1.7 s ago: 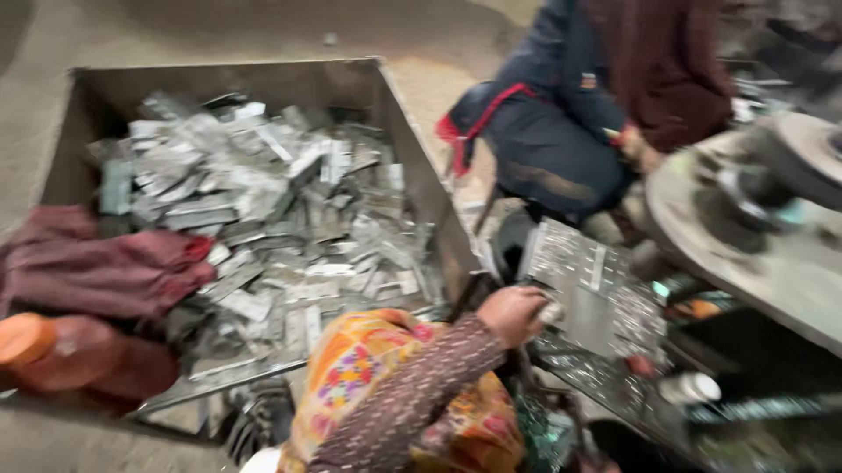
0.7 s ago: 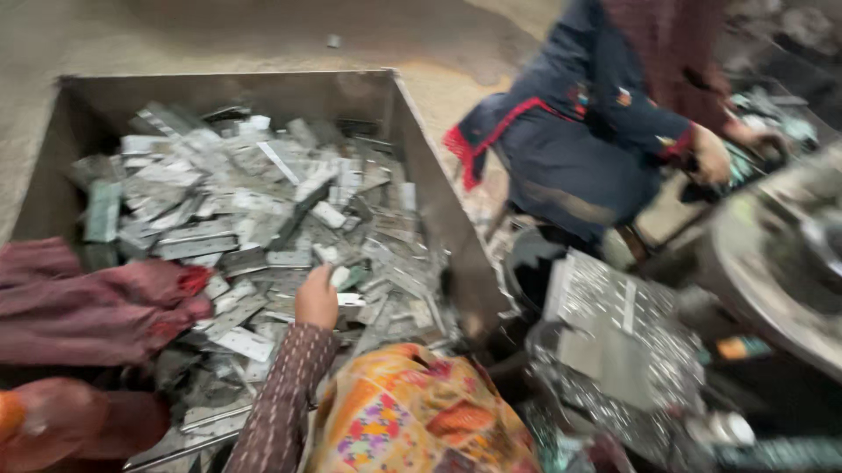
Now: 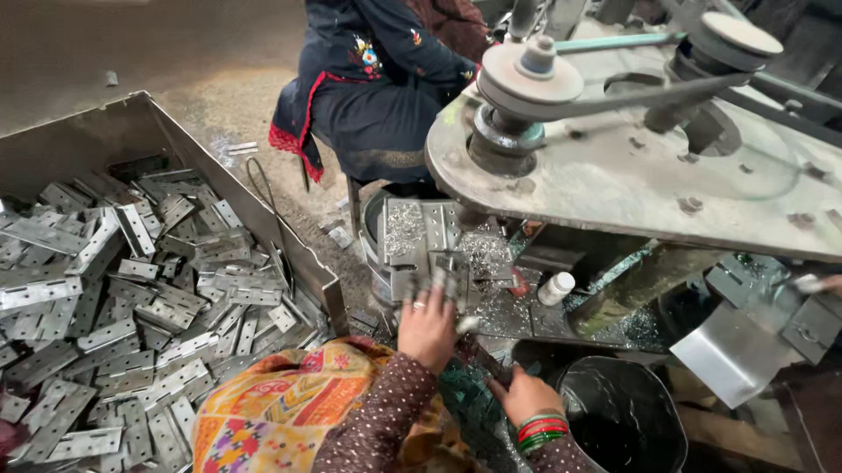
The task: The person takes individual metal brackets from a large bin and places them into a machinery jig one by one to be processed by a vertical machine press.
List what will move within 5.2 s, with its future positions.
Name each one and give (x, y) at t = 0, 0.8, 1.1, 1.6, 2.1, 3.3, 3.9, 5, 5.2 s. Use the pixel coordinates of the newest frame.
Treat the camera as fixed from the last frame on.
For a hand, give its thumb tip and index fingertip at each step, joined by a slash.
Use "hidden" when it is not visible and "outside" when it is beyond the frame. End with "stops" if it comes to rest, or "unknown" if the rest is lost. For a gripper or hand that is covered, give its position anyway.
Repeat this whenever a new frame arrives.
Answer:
steel hinge bracket: (442, 226) (442, 226) (442, 226) (436, 200) hidden hidden hidden hidden hidden
steel hinge bracket: (443, 273) (443, 258) (443, 255) (444, 242) (440, 234) (450, 283) (446, 275) (443, 249) (443, 244)
bent metal press lever: (489, 364) (479, 373) (486, 366) (483, 378) (482, 379) (491, 371) (493, 370) (485, 365) (479, 377)
left hand: (456, 317)/(452, 279) (448, 297)/(445, 281) (449, 300)/(444, 284) (447, 287)/(442, 284) (444, 267)/(440, 271) (461, 324)/(461, 305) (446, 299)/(431, 284) (449, 285)/(446, 276) (447, 279)/(444, 273)
right hand: (489, 382)/(517, 376) (479, 389)/(498, 395) (490, 385)/(507, 384) (481, 393)/(503, 392) (479, 392)/(505, 386) (484, 383)/(510, 383) (486, 385)/(508, 388) (492, 385)/(514, 388) (480, 393)/(499, 400)

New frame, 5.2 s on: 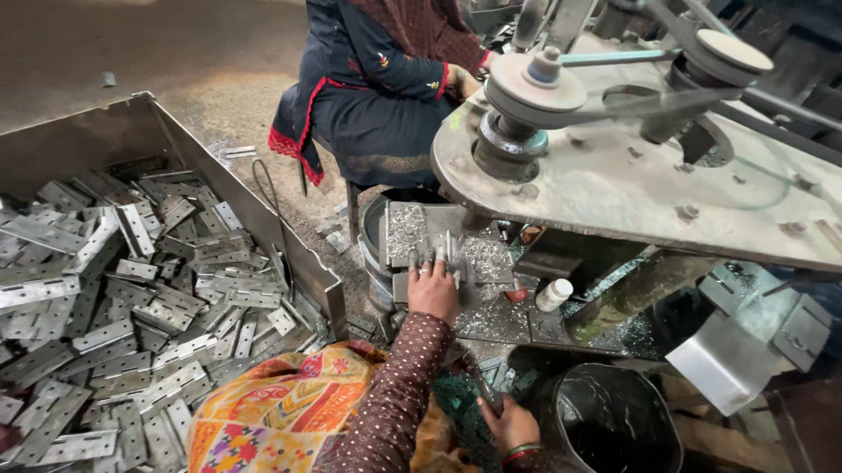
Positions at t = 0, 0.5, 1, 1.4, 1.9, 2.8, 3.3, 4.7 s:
steel hinge bracket: (447, 250) (447, 238) (445, 237) (440, 228) stops
bent metal press lever: (482, 382) (484, 379) (488, 375) (480, 372) (489, 369) (489, 369) (489, 369) (473, 352)
orange patterned cloth: (303, 411) (303, 411) (303, 411) (303, 411) (324, 422) (338, 465) (331, 436) (331, 436)
left hand: (449, 284)/(446, 279) (448, 268)/(445, 268) (447, 281)/(441, 281) (444, 290)/(437, 284) outside outside/(325, 454) (411, 432)/(421, 417) (68, 425)/(42, 430)
right hand: (480, 400)/(498, 407) (479, 398)/(496, 397) (484, 396)/(501, 404) (488, 390)/(500, 403) (476, 472)/(470, 436) outside (528, 467)/(519, 430) (498, 386)/(518, 351)

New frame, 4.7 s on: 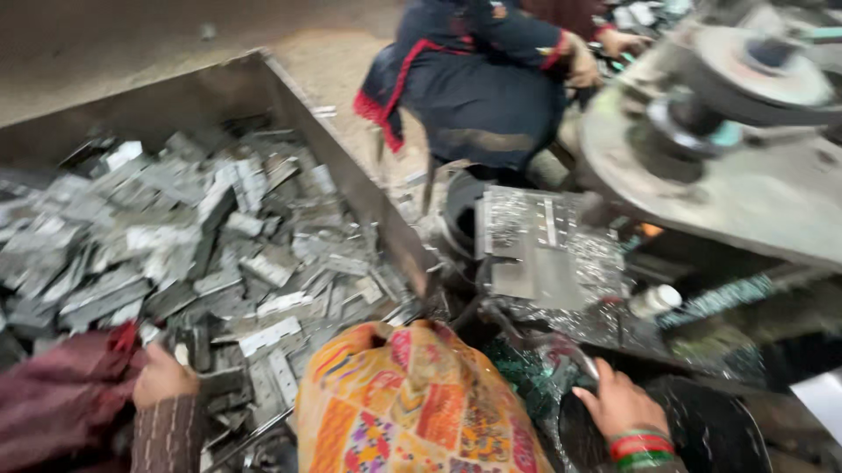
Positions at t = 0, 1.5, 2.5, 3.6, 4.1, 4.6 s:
steel hinge bracket: (549, 223) (549, 223) (549, 223) (557, 214) (553, 200) hidden
steel hinge bracket: (178, 352) (555, 270) (550, 266) (549, 254) (547, 239) (549, 241)
bent metal press lever: (574, 355) (607, 378) (591, 389) (576, 400) (579, 392) (582, 389)
left hand: (184, 353)/(164, 354) (563, 320)/(549, 290) (558, 291)/(545, 281) (553, 289)/(545, 284) (544, 273)/(538, 272) (542, 285)/(536, 283)
right hand: (579, 390)/(605, 358) (575, 402)/(594, 384) (568, 403)/(587, 394) (554, 412)/(573, 404) (555, 413)/(576, 409) (563, 417)/(585, 408)

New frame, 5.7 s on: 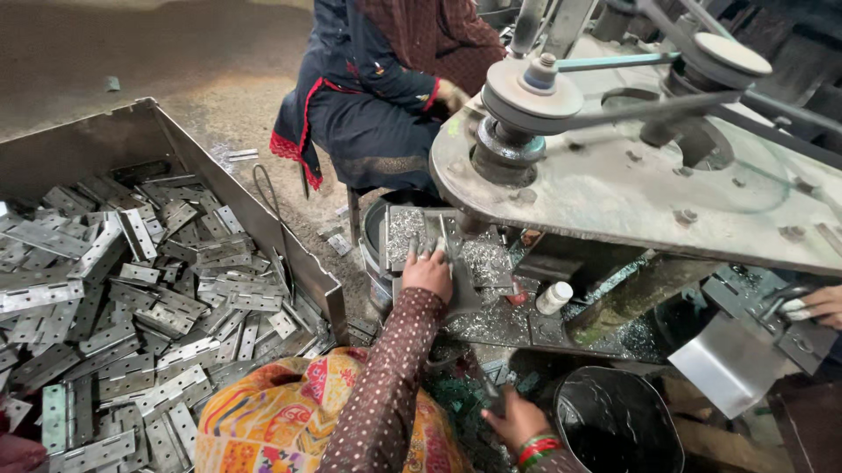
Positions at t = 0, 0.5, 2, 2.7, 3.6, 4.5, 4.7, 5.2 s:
steel hinge bracket: (441, 238) (456, 291) (448, 271) (450, 266) (444, 245) (448, 235) stops
left hand: (448, 269)/(445, 268) (454, 326)/(456, 313) (453, 310)/(448, 301) (449, 308)/(447, 297) (444, 280)/(442, 282) (455, 302)/(451, 290) (283, 306)/(281, 288) (149, 348)/(143, 344)
right hand: (485, 413)/(503, 399) (488, 396)/(508, 374) (485, 399)/(505, 397) (483, 411)/(500, 408) (480, 406)/(502, 402) (474, 392)/(492, 375) unknown

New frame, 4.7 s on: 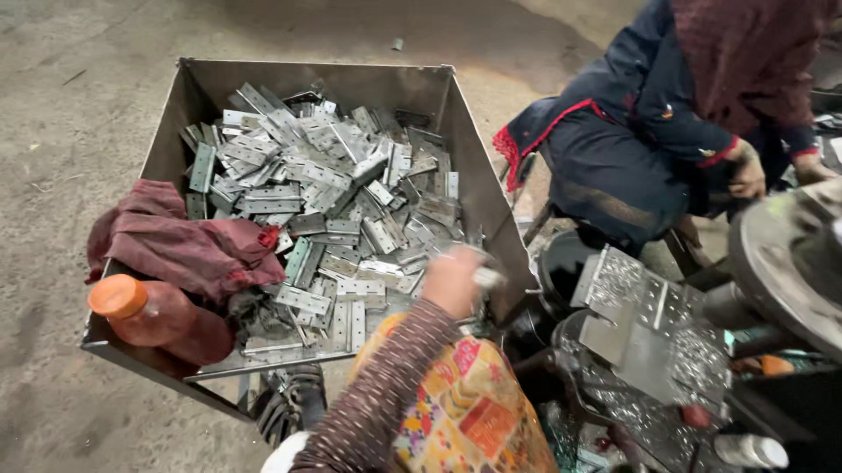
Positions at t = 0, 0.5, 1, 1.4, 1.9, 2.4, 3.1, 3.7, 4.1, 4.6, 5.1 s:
steel hinge bracket: (660, 305) (660, 305) (660, 305) (660, 305) (660, 305) (660, 305) (681, 301) (684, 303) (684, 298) (676, 298) hidden
steel hinge bracket: hidden hidden (399, 256) (591, 311) (629, 356) (634, 345) (642, 345) (643, 345) (649, 337) (639, 334) (645, 331)
bent metal press lever: hidden hidden hidden (611, 467) (609, 469) (619, 471) (626, 469) outside outside (612, 471) outside
left hand: (473, 281)/(481, 267) (352, 248)/(350, 243) (380, 258)/(384, 252) (558, 337)/(579, 321) (614, 402)/(599, 378) (617, 390)/(616, 372) (621, 391)/(615, 384) (617, 384)/(616, 379) (631, 368)/(627, 363) (625, 365)/(617, 363) (626, 360)/(618, 358)

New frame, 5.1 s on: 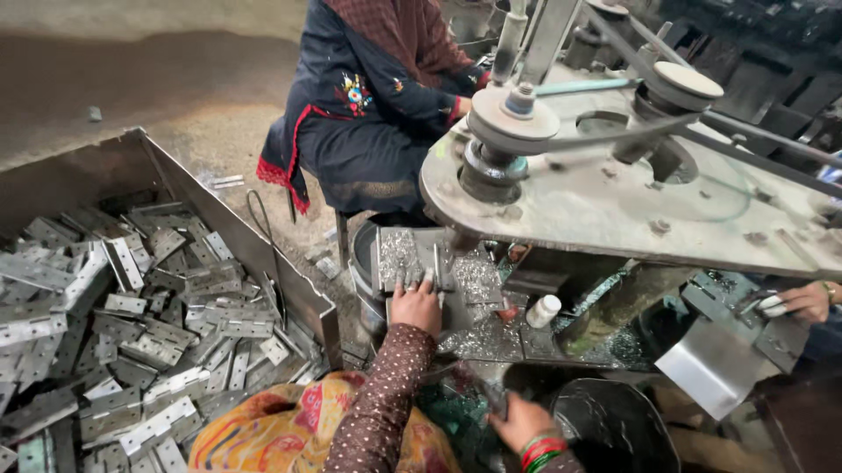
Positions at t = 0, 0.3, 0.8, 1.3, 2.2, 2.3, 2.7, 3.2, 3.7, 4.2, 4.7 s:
steel hinge bracket: (435, 264) (428, 243) (427, 251) (325, 326) hidden hidden hidden hidden hidden hidden hidden
steel hinge bracket: hidden hidden hidden hidden (6, 416) (16, 400) (166, 393) (430, 295) (444, 297) (450, 284) (447, 278)
bent metal press lever: (483, 390) (476, 387) (483, 372) (480, 369) (493, 366) (502, 373) (503, 377) (499, 380) (492, 378) (494, 380) (486, 396)
left hand: (436, 296)/(433, 298) (429, 275)/(425, 277) (430, 275)/(426, 273) (339, 352)/(329, 326) (40, 425)/(34, 428) (53, 411)/(47, 413) (147, 402)/(159, 381) (425, 335)/(434, 318) (472, 324)/(439, 304) (461, 314)/(451, 295) (455, 316)/(446, 303)
right hand: (485, 412)/(509, 400) (477, 411)/(499, 403) (486, 399)/(510, 392) (486, 395)/(509, 386) (505, 394)/(525, 388) (509, 402)/(531, 396) (504, 401)/(528, 396) (500, 404)/(524, 397) (496, 403)/(520, 394) (495, 405)/(522, 399) (490, 414)/(510, 400)

